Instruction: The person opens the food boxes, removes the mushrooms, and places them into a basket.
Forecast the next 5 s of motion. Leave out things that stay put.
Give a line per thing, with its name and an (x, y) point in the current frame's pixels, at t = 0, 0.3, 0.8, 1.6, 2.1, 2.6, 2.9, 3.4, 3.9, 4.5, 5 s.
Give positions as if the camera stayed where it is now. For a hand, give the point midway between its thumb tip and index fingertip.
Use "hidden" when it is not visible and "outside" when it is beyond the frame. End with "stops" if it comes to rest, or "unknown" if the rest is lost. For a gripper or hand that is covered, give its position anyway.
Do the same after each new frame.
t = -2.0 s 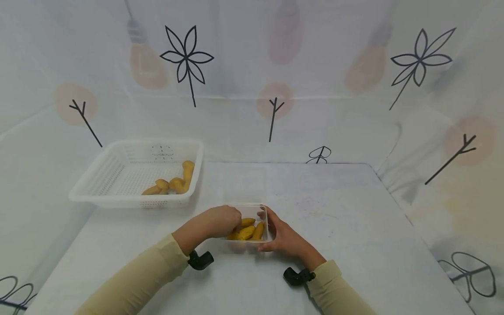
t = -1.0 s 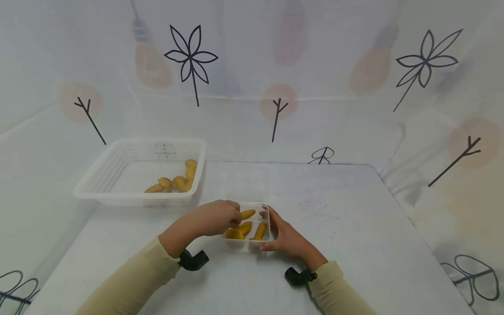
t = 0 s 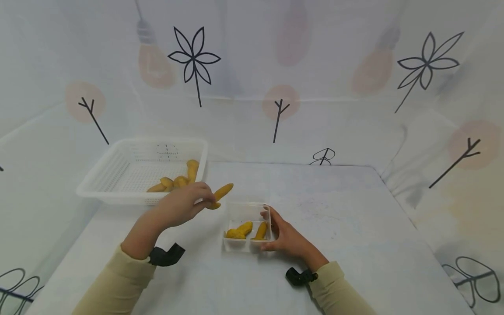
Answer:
yellow-brown mushroom: (220, 194) (208, 186) (187, 178) (178, 174) (176, 183) stops
left hand: (220, 208) (206, 200) (190, 187) (179, 183) (178, 185) (185, 184) (190, 186) (200, 192) (214, 200) (234, 213) (244, 221)

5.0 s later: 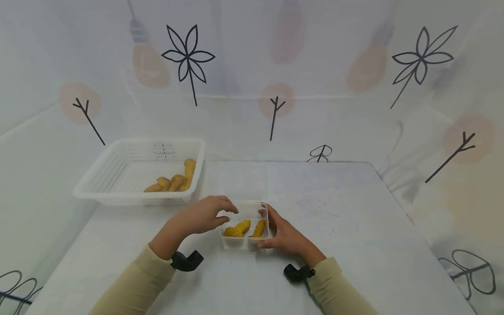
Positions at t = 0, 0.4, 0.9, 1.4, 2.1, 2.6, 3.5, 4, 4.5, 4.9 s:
yellow-brown mushroom: (239, 229) (239, 229) (243, 228) (243, 229) (244, 227) (246, 221) (235, 205) (224, 192) (206, 181) (191, 174)
left hand: (240, 219) (247, 225) (252, 231) (250, 234) (248, 236) (249, 236) (241, 219) (230, 206) (212, 195) (199, 186)

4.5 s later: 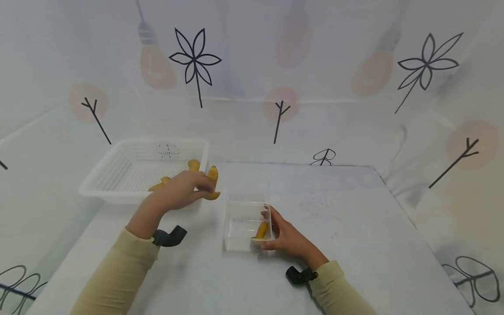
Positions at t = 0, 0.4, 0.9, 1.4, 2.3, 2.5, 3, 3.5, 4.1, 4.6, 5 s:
yellow-brown mushroom: (212, 183) (197, 177) (178, 173) (164, 170) (147, 176) (145, 178) (146, 181) (143, 181) (138, 182) stops
left hand: (218, 197) (204, 188) (185, 181) (173, 179) (155, 183) (152, 184) (152, 183) (164, 181) (181, 181) (200, 184) (218, 195)

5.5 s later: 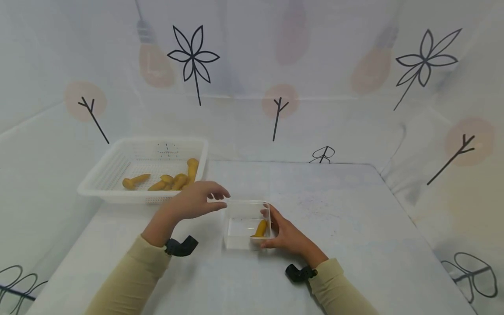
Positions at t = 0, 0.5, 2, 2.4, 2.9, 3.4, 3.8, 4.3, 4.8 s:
yellow-brown mushroom: (261, 228) (261, 228) (264, 227) (264, 227) (259, 224) (251, 216) (239, 207) (221, 192) (197, 175)
left hand: (235, 204) (250, 215) (269, 238) (268, 236) (263, 230) (254, 222) (243, 212) (222, 197) (199, 181)

